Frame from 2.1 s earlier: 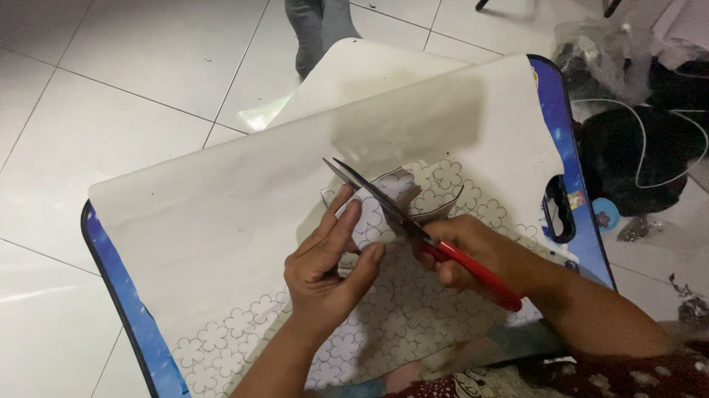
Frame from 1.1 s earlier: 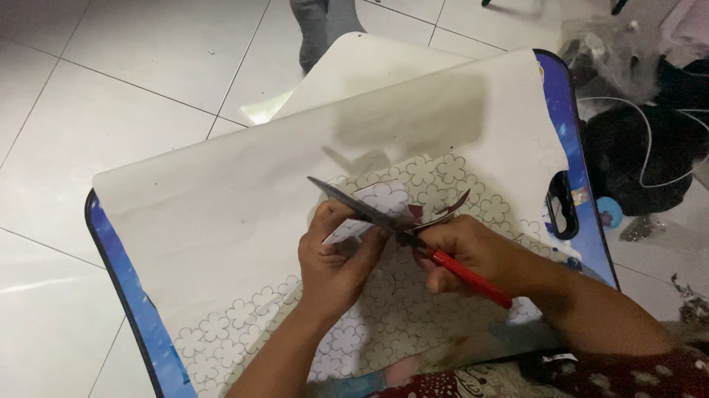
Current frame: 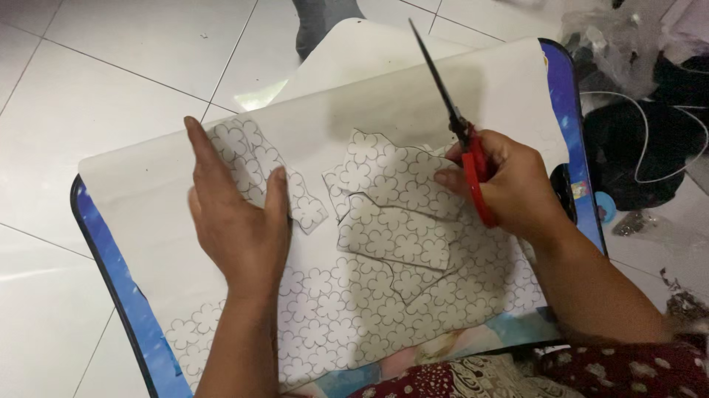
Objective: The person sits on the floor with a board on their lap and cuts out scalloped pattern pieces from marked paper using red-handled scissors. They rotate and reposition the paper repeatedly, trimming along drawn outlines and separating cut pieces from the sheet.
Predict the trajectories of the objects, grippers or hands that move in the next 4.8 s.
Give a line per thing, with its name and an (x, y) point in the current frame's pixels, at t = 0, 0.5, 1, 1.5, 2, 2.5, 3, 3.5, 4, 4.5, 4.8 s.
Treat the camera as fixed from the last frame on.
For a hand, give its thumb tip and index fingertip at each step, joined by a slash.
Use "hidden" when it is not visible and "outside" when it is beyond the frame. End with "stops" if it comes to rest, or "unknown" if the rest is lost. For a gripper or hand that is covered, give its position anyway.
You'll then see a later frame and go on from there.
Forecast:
red-handled scissors: (462, 134) (477, 148) (443, 200) (427, 227) (422, 229) (427, 234) (425, 239) (420, 237) stops
narrow flower-patterned paper strips: (263, 169) (243, 174) stops
wide flower-patterned paper piece: (401, 175) (399, 181) (258, 135) (326, 158) (326, 161) (329, 153) (329, 155) (327, 159) (315, 156) (311, 165) (313, 162)
left hand: (279, 179)/(187, 128) (405, 223)/(353, 161) (296, 176)/(232, 136) (360, 209)/(302, 152) (364, 213)/(309, 156) (375, 222)/(327, 156) (371, 228)/(321, 152) (355, 216)/(317, 156) (366, 219)/(313, 165) (365, 218)/(297, 176) (366, 219)/(297, 173)
right hand: (441, 180)/(453, 165) (443, 193)/(445, 186) (459, 251)/(421, 217) (447, 279)/(412, 249) (446, 275)/(441, 265) (453, 284)/(418, 253) (454, 279)/(441, 266) (448, 281)/(444, 266) (444, 278)/(421, 267) (445, 276)/(417, 273) (455, 276)/(423, 271)

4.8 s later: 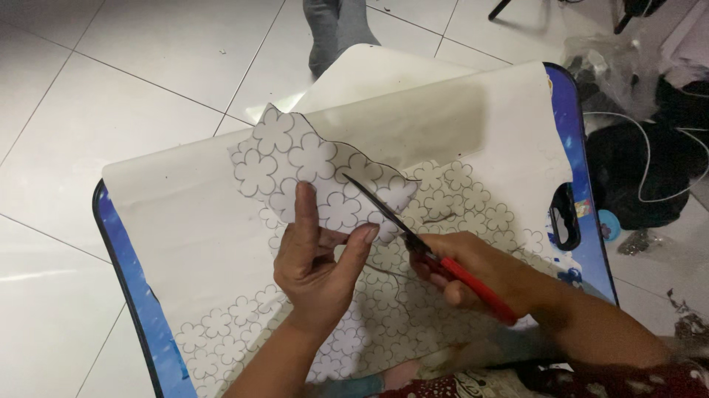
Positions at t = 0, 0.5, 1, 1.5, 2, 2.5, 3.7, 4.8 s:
wide flower-patterned paper piece: (321, 175) (328, 173) (355, 177) (351, 177) (356, 179) (356, 186) (348, 188) (366, 199)
left hand: (371, 231)/(306, 185) (348, 218)/(313, 175) (378, 235)/(332, 174) (374, 238)/(326, 176) (370, 242)/(333, 172) (378, 236)/(335, 182) (372, 240)/(325, 180) (378, 237)/(344, 189)
right hand: (458, 288)/(426, 283) (453, 292)/(450, 278) (463, 292)/(418, 260) (461, 290)/(440, 280) (467, 296)/(461, 284) (458, 292)/(416, 273) (461, 295)/(455, 280) (460, 294)/(440, 280)

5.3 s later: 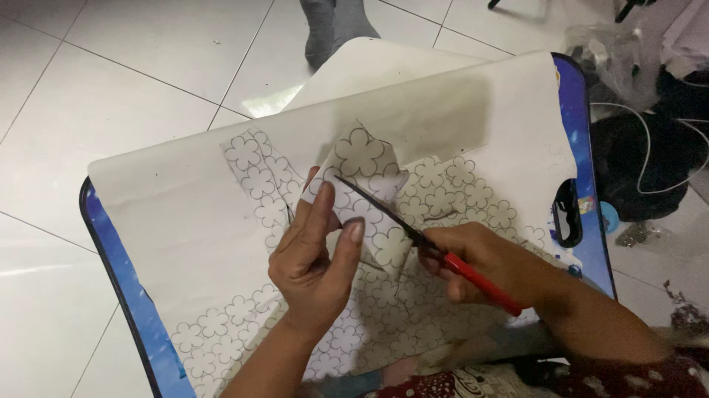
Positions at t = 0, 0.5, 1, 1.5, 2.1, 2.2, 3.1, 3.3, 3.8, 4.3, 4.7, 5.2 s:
red-handled scissors: (425, 244) (435, 244) (425, 238) (433, 238) (425, 236) (424, 234) (425, 227) (426, 228) (430, 230) (420, 232) (417, 233) (417, 256)
wide flower-patterned paper piece: (366, 193) (392, 200) (378, 195) (397, 201) (387, 200) (384, 199) (384, 201) (383, 202) (400, 206) (397, 204) (395, 205) (387, 220)
left hand: (362, 224)/(330, 181) (385, 234)/(357, 194) (383, 234)/(349, 191) (397, 243)/(377, 196) (377, 244)/(361, 197) (373, 241)/(359, 196) (358, 232)/(345, 192) (361, 230)/(346, 196) (387, 246)/(376, 215) (391, 242)/(380, 206) (391, 243)/(377, 205) (377, 235)/(372, 195)
right hand: (453, 285)/(439, 277) (466, 286)/(401, 241) (449, 283)/(399, 261) (465, 273)/(393, 247) (457, 278)/(437, 272) (455, 278)/(440, 270) (457, 274)/(453, 265) (453, 275)/(454, 265) (460, 273)/(427, 268) (456, 268)/(408, 275) (450, 266)/(407, 275) (454, 295)/(412, 291)

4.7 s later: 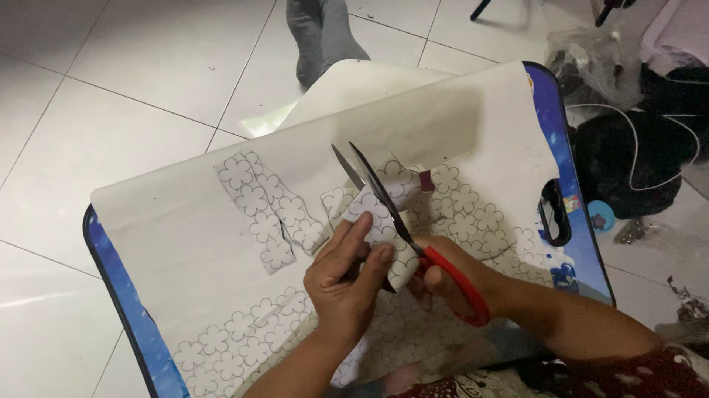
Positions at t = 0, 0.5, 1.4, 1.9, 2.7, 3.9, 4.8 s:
red-handled scissors: (410, 242) (411, 265) (483, 178) (450, 149) (482, 125) (438, 213) (438, 211)
wide flower-patterned paper piece: (383, 217) (376, 232) (266, 201) (258, 209) stops
long flower-patterned paper piece: hidden hidden (392, 250) (397, 228) (394, 194) (326, 104) (324, 103)
left hand: (386, 253)/(370, 217) (371, 246)/(365, 207) (289, 184)/(229, 135) (373, 245)/(356, 213) (368, 210)/(346, 186) (370, 187)/(321, 116) (371, 188)/(316, 119)
right hand: (441, 273)/(404, 284) (445, 301)/(410, 299) (504, 210)/(462, 206) (453, 180)/(450, 189) (479, 184)/(448, 154) (479, 272)/(445, 248) (468, 263)/(455, 248)

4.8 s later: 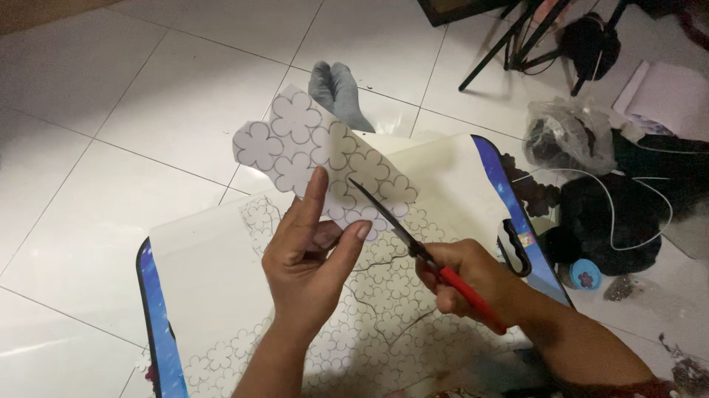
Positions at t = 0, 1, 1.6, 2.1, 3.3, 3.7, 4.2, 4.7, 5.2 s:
red-handled scissors: (422, 253) (426, 253) (427, 257) (426, 253) (419, 267) (424, 258) (426, 261) (421, 258) (420, 250)
long flower-patterned paper piece: (327, 164) (376, 192) (375, 192) (372, 191) (326, 192) (381, 216) (382, 219) (379, 218) (377, 219)
left hand: (364, 231)/(322, 174) (391, 239)/(352, 182) (385, 243)/(336, 179) (379, 237)/(341, 178) (323, 218)/(286, 184) (377, 238)/(353, 193) (388, 244)/(354, 201) (383, 245)/(345, 196) (377, 242)/(351, 189)
right hand: (443, 298)/(440, 289) (445, 293)/(406, 271) (447, 289)/(426, 291) (440, 289)/(440, 288) (449, 305)/(410, 292) (445, 299)/(418, 286) (442, 292)/(385, 264) (439, 287)/(411, 293) (440, 286)/(436, 288)

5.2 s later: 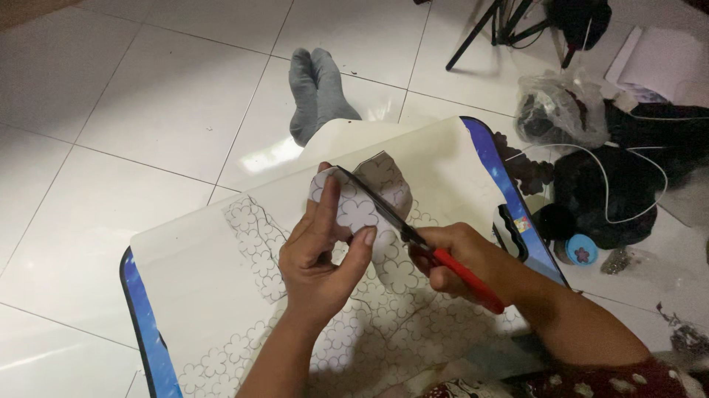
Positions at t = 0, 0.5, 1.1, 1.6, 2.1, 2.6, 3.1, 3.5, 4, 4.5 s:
red-handled scissors: (415, 240) (416, 235) (423, 234) (424, 249) (402, 274) (399, 268) (401, 232) (288, 239) (415, 324) (410, 309)
long flower-patterned paper piece: (368, 212) (370, 216) (389, 225) (377, 222) (380, 258) (377, 254) (407, 249) (278, 247) (288, 230) (285, 231)
short flower-patterned paper strip: hidden hidden hidden hidden hidden hidden (434, 224) (400, 196) (400, 196) (339, 189)
left hand: (371, 235)/(339, 181) (367, 227)/(345, 187) (391, 241)/(374, 200) (384, 243)/(316, 174) (345, 249)/(321, 199) (349, 248)/(315, 199) (385, 216)/(355, 164) (234, 222)/(230, 194) (273, 202)/(237, 171) (287, 256)/(229, 232)
right hand: (437, 277)/(434, 276) (435, 271)/(421, 271) (443, 269)/(403, 259) (440, 282)/(405, 277) (423, 304)/(385, 297) (419, 298)/(390, 292) (448, 248)/(395, 211) (310, 231)/(346, 260) (457, 335)/(444, 306) (340, 196)/(348, 144)

